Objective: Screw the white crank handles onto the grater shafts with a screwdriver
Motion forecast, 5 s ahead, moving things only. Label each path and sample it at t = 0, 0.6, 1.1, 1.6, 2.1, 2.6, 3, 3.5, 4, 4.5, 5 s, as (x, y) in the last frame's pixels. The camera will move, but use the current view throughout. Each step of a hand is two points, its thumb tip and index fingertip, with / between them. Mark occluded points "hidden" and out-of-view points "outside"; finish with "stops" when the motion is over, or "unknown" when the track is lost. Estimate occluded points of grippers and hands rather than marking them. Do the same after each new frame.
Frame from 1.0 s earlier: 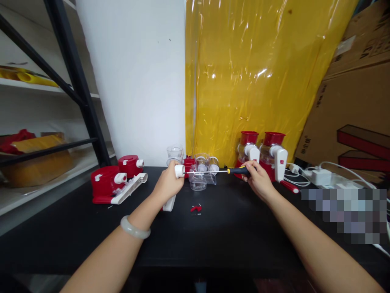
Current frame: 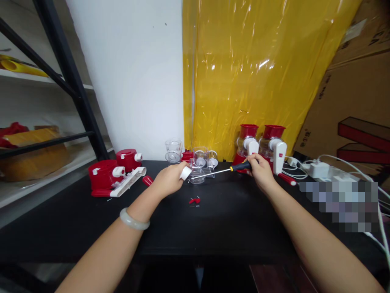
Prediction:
black and yellow screwdriver: (226, 170) (227, 175) (226, 175) (227, 175) (230, 173) (224, 175) (217, 177) (215, 184) (222, 185) (237, 188) (237, 188)
white crank handle with red grip: (183, 174) (183, 181) (185, 183) (186, 184) (186, 187) (186, 182) (184, 185) (185, 181) (189, 176) (196, 176) (197, 173)
left hand: (180, 179)/(189, 171) (189, 195)/(184, 178) (187, 193)/(187, 179) (198, 194)/(193, 190) (198, 198)/(194, 196) (194, 192)/(191, 180) (184, 191)/(182, 186) (190, 184)/(189, 177) (193, 169)/(198, 164) (200, 179)/(198, 167) (201, 176)/(197, 164)
right hand: (247, 158)/(248, 161) (246, 162)/(246, 165) (246, 162)/(246, 164) (247, 162)/(247, 164) (252, 159)/(252, 163) (244, 163)/(244, 166) (230, 172)/(231, 169) (229, 188)/(226, 180) (207, 183)/(208, 186) (196, 176)/(195, 179) (197, 174)/(200, 178)

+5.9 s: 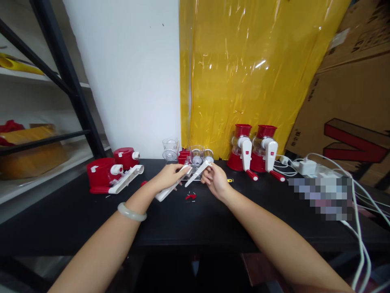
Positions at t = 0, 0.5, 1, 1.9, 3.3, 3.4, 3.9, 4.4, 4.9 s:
white crank handle with red grip: (169, 190) (171, 196) (173, 196) (173, 196) (173, 196) (172, 196) (182, 187) (176, 189) (180, 188)
white crank cover strip: (197, 173) (198, 175) (195, 175) (124, 178) (126, 177) (120, 181) stops
left hand: (191, 168)/(190, 174) (193, 178)/(184, 187) (191, 172)/(190, 177) (130, 172)/(129, 173) (123, 175)/(117, 181) (128, 173)/(121, 179) (179, 193)/(177, 191) (184, 189)/(181, 187) (184, 190)/(180, 191)
right hand: (206, 161)/(210, 170) (205, 162)/(208, 171) (203, 165)/(206, 173) (194, 170)/(192, 178) (191, 176)/(190, 182) (191, 175)/(191, 181) (191, 175)/(191, 181) (188, 186)/(187, 186) (187, 186)/(189, 186)

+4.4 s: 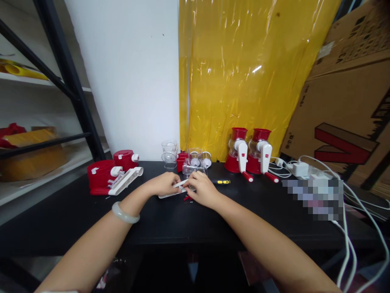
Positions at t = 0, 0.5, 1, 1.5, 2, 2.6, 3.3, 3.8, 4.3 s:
left hand: (183, 191)/(180, 189) (183, 191)/(179, 193) (186, 191)/(184, 191) (186, 193)/(189, 183) stops

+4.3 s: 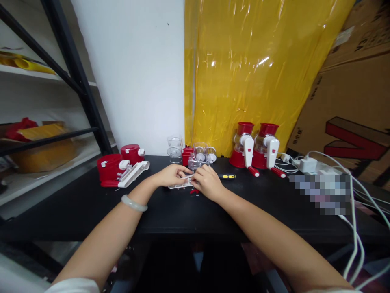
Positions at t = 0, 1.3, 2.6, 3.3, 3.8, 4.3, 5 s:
right hand: (191, 183)/(193, 181) (190, 183)/(194, 184) (190, 186)/(190, 186) (198, 185)/(197, 186) (199, 181)/(196, 181) (198, 178)/(195, 172) (197, 181)/(196, 177)

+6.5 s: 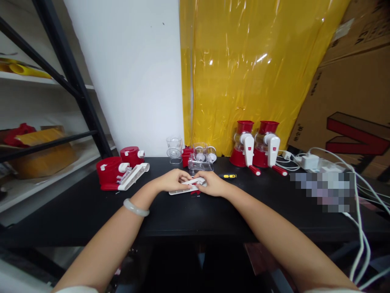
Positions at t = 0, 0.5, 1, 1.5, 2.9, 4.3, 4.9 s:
white crank handle with red grip: (186, 187) (187, 188) (186, 189) (187, 189) (149, 180) (137, 180) (137, 180)
left hand: (192, 190)/(195, 185) (192, 190)/(195, 187) (191, 191)/(195, 189) (191, 191)/(194, 189) (151, 176)/(150, 172) (174, 162)/(169, 155) (192, 177)/(191, 158)
right hand: (197, 186)/(194, 182) (197, 187)/(194, 183) (197, 188)/(193, 184) (197, 189)/(193, 185) (208, 165)/(207, 161) (210, 165)/(212, 159) (210, 164)/(211, 164)

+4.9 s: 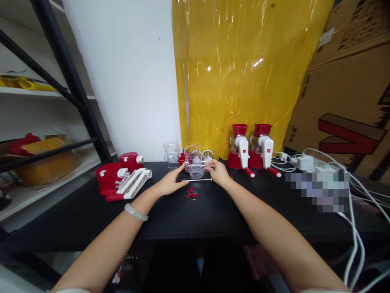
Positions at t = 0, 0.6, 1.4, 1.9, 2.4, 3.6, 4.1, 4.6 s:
black and yellow screwdriver: (207, 180) (207, 180) (205, 181) (207, 174) (222, 161) (217, 158) stops
clear plastic grater housing: (196, 164) (187, 164) (175, 163) (176, 168) (178, 173) (182, 173) stops
left hand: (188, 181)/(187, 162) (176, 172)/(187, 161) (179, 172)/(167, 156) (176, 174)/(172, 158) (178, 177)/(176, 160) (184, 181)/(183, 162) stops
right hand: (206, 168)/(206, 167) (201, 164)/(201, 163) (215, 182)/(217, 176) (218, 174)/(221, 175) (241, 148)/(243, 155) (236, 150)/(238, 154) (236, 151)/(238, 153) (237, 153)/(238, 153)

